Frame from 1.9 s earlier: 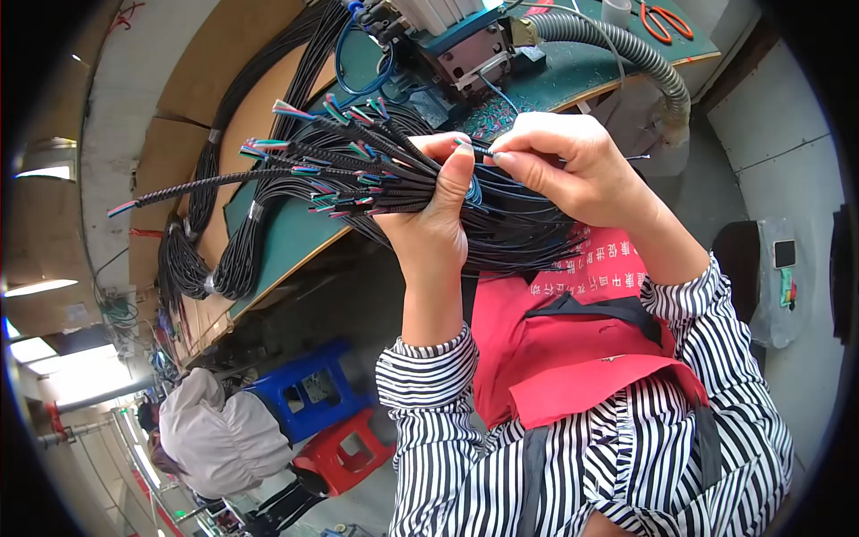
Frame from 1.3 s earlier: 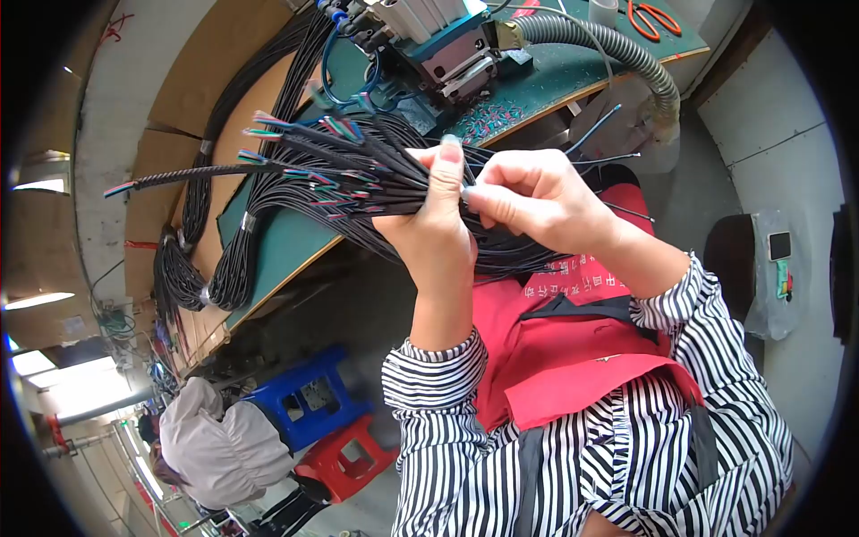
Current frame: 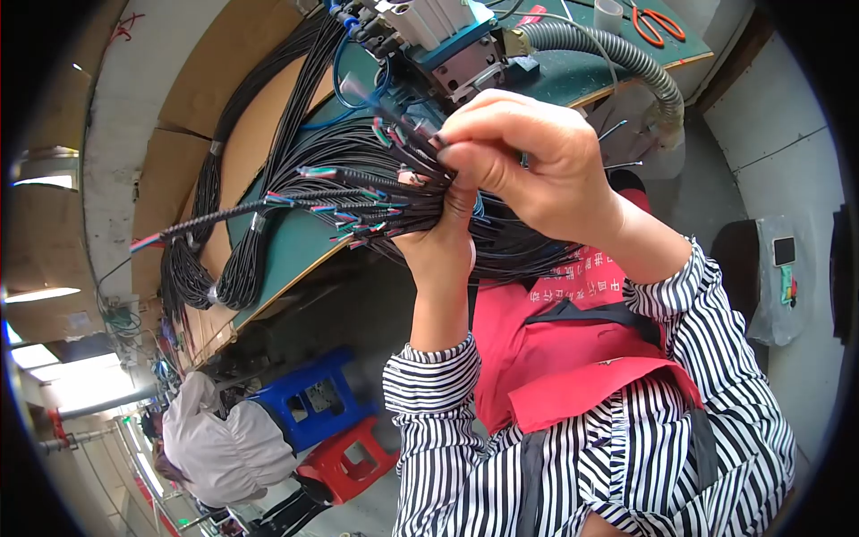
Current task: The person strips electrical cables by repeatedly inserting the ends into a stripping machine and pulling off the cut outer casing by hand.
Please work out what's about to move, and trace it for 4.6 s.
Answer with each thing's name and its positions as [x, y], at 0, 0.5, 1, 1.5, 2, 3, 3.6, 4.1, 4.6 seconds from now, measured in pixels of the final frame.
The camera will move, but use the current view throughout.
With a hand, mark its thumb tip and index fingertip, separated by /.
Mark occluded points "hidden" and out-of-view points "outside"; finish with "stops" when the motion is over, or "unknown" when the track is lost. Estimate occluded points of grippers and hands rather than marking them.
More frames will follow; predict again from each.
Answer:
bundle of black cables with colored wire ends: [408, 199] [398, 203] [387, 207] [399, 205] [399, 204] [400, 205] [409, 200] [393, 207] [393, 202]
left hand: [463, 165]/[449, 157] [460, 174]/[448, 172] [445, 181]/[439, 184] [440, 170]/[409, 153] [444, 166]/[433, 160] [462, 174]/[447, 172] [452, 161]/[452, 176] [424, 167]/[413, 162] [436, 167]/[422, 164]
right hand: [456, 160]/[445, 132] [485, 185]/[491, 172] [491, 201]/[496, 207] [489, 122]/[496, 140] [476, 92]/[479, 100] [488, 182]/[489, 174] [476, 208]/[483, 215] [482, 109]/[492, 127] [477, 91]/[487, 101]

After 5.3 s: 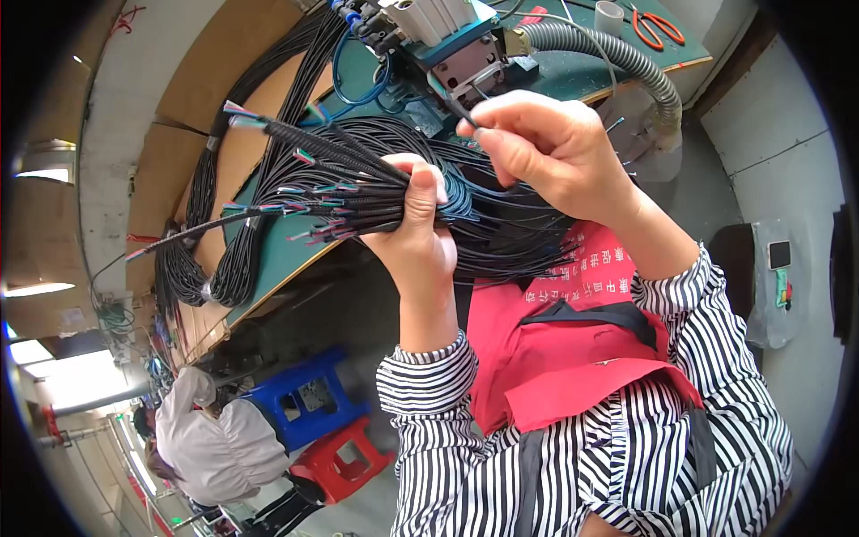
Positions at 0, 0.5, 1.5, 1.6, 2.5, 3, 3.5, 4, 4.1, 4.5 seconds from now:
bundle of black cables with colored wire ends: [384, 196] [404, 198] [404, 199] [402, 200] [414, 195] [405, 194] [357, 197] [390, 198] stops
left hand: [431, 170]/[420, 168] [471, 171]/[451, 169] [456, 166]/[427, 156] [455, 165]/[425, 155] [471, 156]/[457, 153] [467, 166]/[449, 167] [397, 161]/[391, 161] [436, 166]/[426, 157] [435, 166]/[430, 157] [444, 166]/[435, 152]
right hand: [486, 144]/[475, 129] [489, 188]/[491, 186] [481, 104]/[498, 122] [473, 97]/[490, 115] [478, 126]/[457, 112] [497, 175]/[498, 167] [503, 166]/[509, 181] [476, 88]/[479, 103] stops

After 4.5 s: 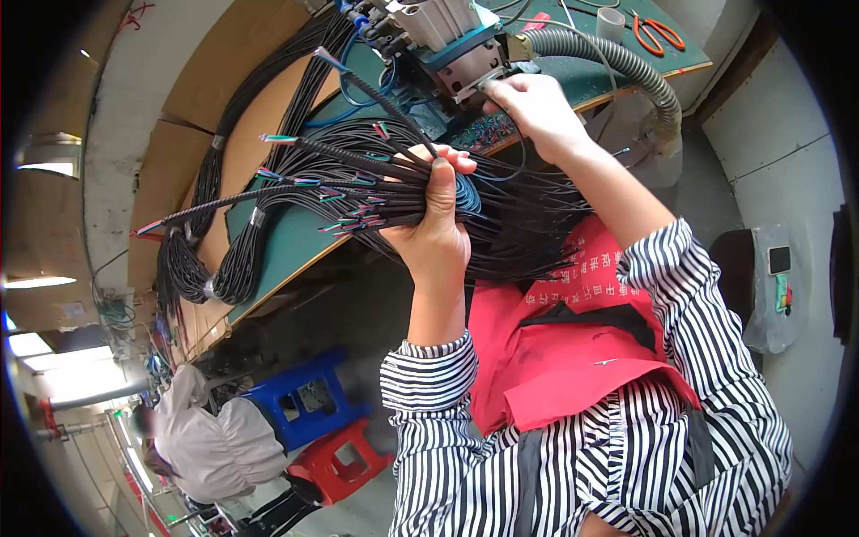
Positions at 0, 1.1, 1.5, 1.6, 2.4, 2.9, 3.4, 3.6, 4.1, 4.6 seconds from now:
left hand: [448, 166]/[439, 152] [448, 173]/[430, 176] [465, 162]/[455, 175] [464, 157]/[456, 172] [442, 159]/[431, 154] [464, 155]/[450, 146] [458, 165]/[445, 160] [468, 168]/[451, 168] [474, 180]/[458, 187] [460, 164]/[453, 178]
right hand: [482, 92]/[480, 106] [478, 201]/[483, 197] [470, 208]/[479, 215] [473, 202]/[481, 216] [474, 95]/[480, 105] [466, 112]/[454, 94] [494, 174]/[500, 163] [495, 181]/[501, 171] [504, 192]/[514, 194] [492, 191]/[503, 207]

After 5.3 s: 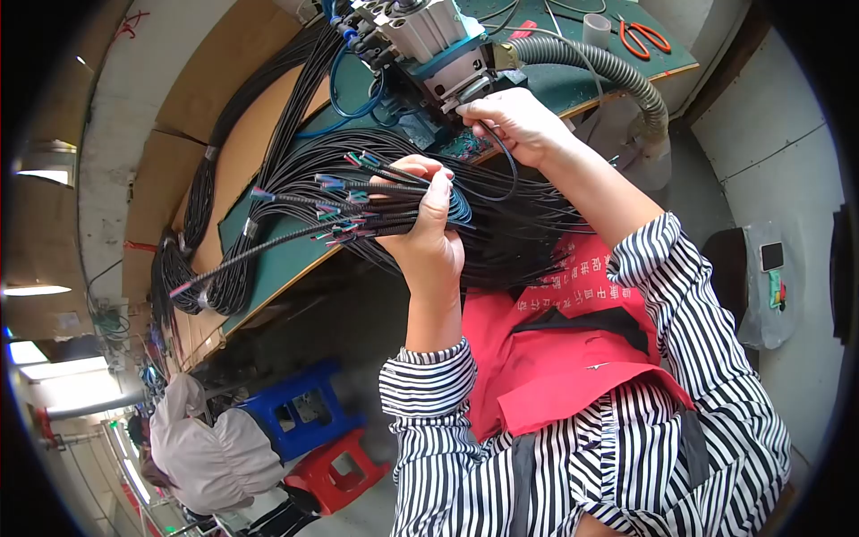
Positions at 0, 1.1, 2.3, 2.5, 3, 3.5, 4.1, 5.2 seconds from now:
bundle of black cables with colored wire ends: [395, 205] [384, 204] [344, 205] [367, 200] [386, 199] [406, 191] [390, 202] [391, 205]
left hand: [444, 173]/[423, 167] [432, 176]/[421, 169] [380, 162]/[385, 166] [406, 165]/[398, 161] [425, 169]/[415, 160] [455, 167]/[442, 158] [444, 177]/[428, 165] [435, 173]/[425, 163]
right hand: [463, 112]/[468, 120] [467, 164]/[461, 156] [475, 186]/[484, 194] [474, 138]/[486, 151] [465, 101]/[473, 112] [448, 142]/[433, 122] [472, 186]/[471, 179] [461, 101]/[467, 117]

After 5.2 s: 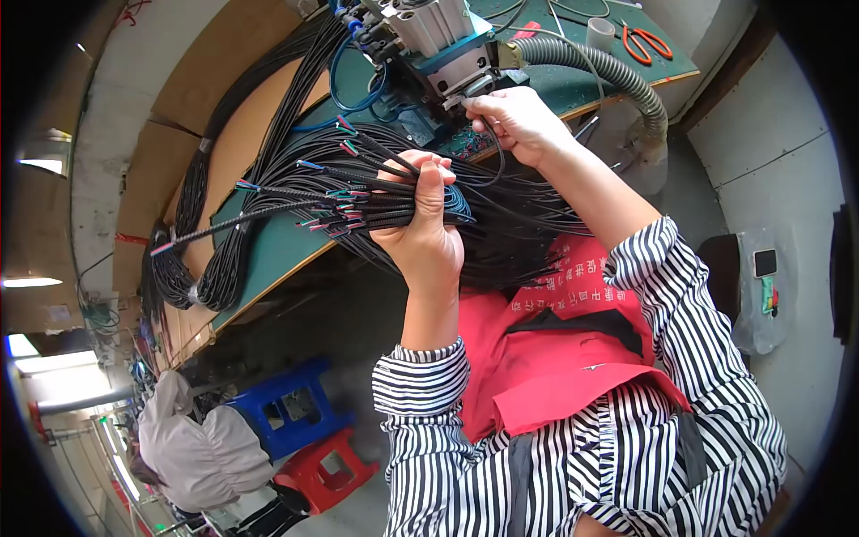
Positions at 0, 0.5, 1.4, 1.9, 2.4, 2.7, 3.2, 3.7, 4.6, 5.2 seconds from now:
bundle of black cables with colored wire ends: [392, 200] [394, 197] [381, 199] [383, 186] [375, 193] [376, 195] [402, 188] [385, 202] [384, 185] [394, 195]
left hand: [439, 169]/[428, 158] [439, 164]/[437, 145] [445, 183]/[434, 183] [448, 176]/[441, 185] [416, 159]/[406, 144] [409, 166]/[412, 149] [451, 159]/[452, 145] [438, 173]/[428, 168] [422, 151]/[415, 144] [446, 167]/[428, 163]
right hand: [464, 98]/[470, 115] [477, 90]/[480, 86] [464, 223]/[471, 222] [480, 211]/[492, 207] [470, 111]/[477, 124] [464, 99]/[470, 113] [447, 151]/[438, 127] [478, 182]/[481, 167] [475, 132]/[487, 145] [465, 101]/[470, 110]

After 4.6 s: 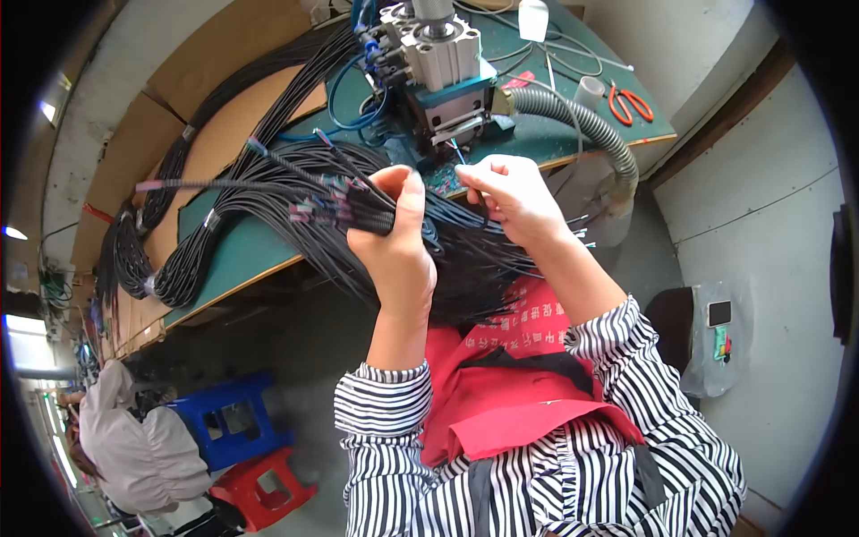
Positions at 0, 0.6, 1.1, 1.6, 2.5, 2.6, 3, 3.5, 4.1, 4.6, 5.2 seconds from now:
bundle of black cables with colored wire ends: [370, 207] [379, 218] [377, 217] [355, 220] [341, 222] [330, 220] [360, 227] [367, 228] [370, 226] [367, 234] [384, 233]
left hand: [413, 180]/[407, 172] [433, 199]/[418, 192] [433, 196]/[424, 190] [411, 202]/[408, 195] [392, 194]/[391, 202] [369, 190]/[367, 189] [402, 199]/[389, 190] [412, 196]/[406, 190] [432, 201]/[418, 196] [422, 213]/[409, 217] [432, 201]/[411, 181]
right hand: [461, 170]/[471, 184] [455, 139]/[457, 148] [459, 137]/[461, 141] [451, 190]/[442, 165] [450, 227]/[457, 232] [458, 197]/[467, 210] [455, 142]/[462, 156] [463, 141]/[467, 133] [453, 208]/[447, 197] [450, 224]/[454, 223] [460, 148]/[468, 164]

